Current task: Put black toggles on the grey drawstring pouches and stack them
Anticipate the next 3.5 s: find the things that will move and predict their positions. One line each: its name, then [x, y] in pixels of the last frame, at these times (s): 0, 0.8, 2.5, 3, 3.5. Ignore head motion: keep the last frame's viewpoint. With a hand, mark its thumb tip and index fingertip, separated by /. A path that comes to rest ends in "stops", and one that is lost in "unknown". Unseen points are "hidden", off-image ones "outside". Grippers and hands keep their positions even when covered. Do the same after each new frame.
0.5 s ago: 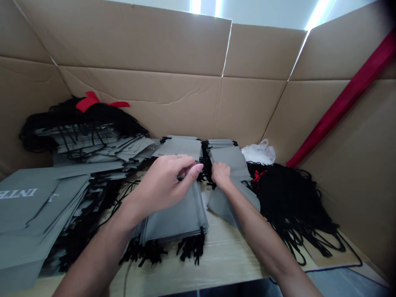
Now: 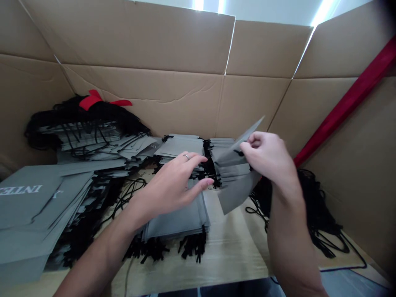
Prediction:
grey drawstring pouch: [238, 144] [197, 231] [174, 216] [175, 219] [174, 212]
grey drawstring pouch: [237, 191] [249, 238] hidden hidden hidden
left hand: [211, 179]/[210, 163] [200, 187]/[214, 176] [183, 162]/[176, 173] stops
right hand: [241, 148]/[243, 153] [204, 186]/[209, 181] unknown

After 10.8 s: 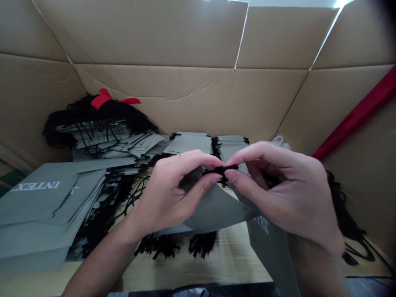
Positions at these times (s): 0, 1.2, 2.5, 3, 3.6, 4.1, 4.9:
grey drawstring pouch: [213, 208] [215, 203] [206, 200] [203, 210] [203, 220] [203, 224] [236, 254]
grey drawstring pouch: [272, 252] [263, 233] [249, 228] [263, 232] [267, 234] [262, 232] [263, 224]
left hand: [218, 175]/[226, 169] [218, 167]/[222, 161] [212, 169]/[215, 161] [205, 171]/[215, 174] [209, 181]/[212, 184] [207, 181]/[211, 180] [222, 185]/[223, 174]
right hand: [229, 171]/[228, 170] [225, 165]/[226, 166] [221, 166]/[218, 166] [223, 175]/[218, 173] [222, 180]/[220, 180] [220, 177]/[219, 174] [225, 162]/[224, 165]

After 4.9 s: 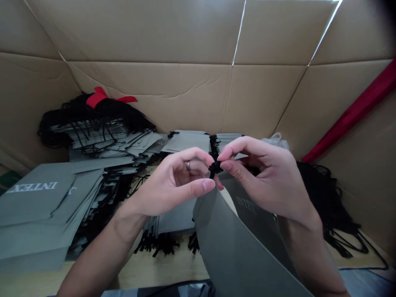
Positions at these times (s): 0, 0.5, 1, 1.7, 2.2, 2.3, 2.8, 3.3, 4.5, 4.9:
grey drawstring pouch: [232, 252] [203, 224] [183, 236] [181, 242] [175, 254] [171, 255] [166, 263] [175, 252] [163, 250] [165, 252]
grey drawstring pouch: [259, 221] [270, 231] [253, 228] [250, 226] [256, 228] [253, 231] [248, 231] [239, 231] [211, 227] [219, 221]
left hand: [218, 183]/[219, 173] [217, 185]/[214, 188] [206, 180]/[205, 188] [209, 195]/[198, 213] [211, 184]/[199, 201] [211, 189]/[200, 206] [211, 207]/[186, 232] [216, 174]/[215, 178] [201, 172]/[200, 179] [205, 183]/[197, 198]
right hand: [221, 160]/[221, 163] [211, 185]/[212, 179] [210, 184]/[208, 180] [209, 213]/[223, 195] [206, 197]/[210, 187] [205, 200]/[212, 190] [210, 227]/[230, 206] [256, 180]/[252, 155] [221, 177]/[227, 166] [219, 179]/[222, 169]

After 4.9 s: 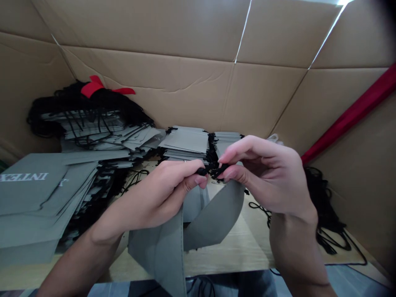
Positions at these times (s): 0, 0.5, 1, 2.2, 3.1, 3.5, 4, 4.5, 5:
grey drawstring pouch: [161, 246] [161, 248] [184, 240] [178, 243] [136, 225] [187, 196] [192, 196] [200, 205] [195, 229]
grey drawstring pouch: [217, 216] [214, 215] [223, 217] [232, 235] [214, 206] [234, 214] [233, 213] [243, 218] [232, 220]
left hand: [203, 178]/[194, 194] [202, 178]/[194, 195] [207, 182]/[206, 193] [196, 186]/[200, 207] [109, 151]/[110, 204] [196, 172]/[200, 155] [200, 165]/[204, 160] [206, 168]/[209, 163] [207, 168]/[209, 177]
right hand: [219, 175]/[222, 165] [218, 175]/[215, 167] [212, 177]/[210, 178] [209, 202]/[218, 183] [198, 181]/[201, 184] [222, 173]/[222, 182] [210, 164]/[213, 162] [215, 163]/[212, 165] [208, 173]/[210, 168]

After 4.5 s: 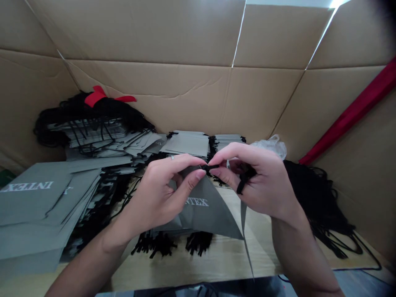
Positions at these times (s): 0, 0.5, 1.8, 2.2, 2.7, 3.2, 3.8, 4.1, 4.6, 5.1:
grey drawstring pouch: [201, 210] [196, 235] [208, 247] [180, 226] [184, 203] [191, 201] [190, 199] [189, 196] [198, 191] [194, 211]
grey drawstring pouch: [244, 223] [233, 225] [228, 205] [217, 216] [217, 215] [219, 217] [212, 204] [213, 204] [211, 211] [222, 221]
left hand: [205, 173]/[209, 168] [207, 173]/[209, 181] [206, 170]/[205, 185] [206, 172]/[211, 165] [200, 170]/[200, 166] [196, 173]/[199, 168] [193, 174]/[201, 178] [194, 169]/[203, 168] [199, 170]/[208, 170] [205, 185]/[208, 184]
right hand: [214, 168]/[212, 169] [208, 178]/[210, 173] [209, 172]/[207, 172] [209, 169]/[210, 167] [206, 170]/[204, 171] [210, 167]/[207, 172] [212, 168]/[207, 180] [217, 161]/[210, 172] [215, 164]/[211, 177] [214, 174]/[210, 177]

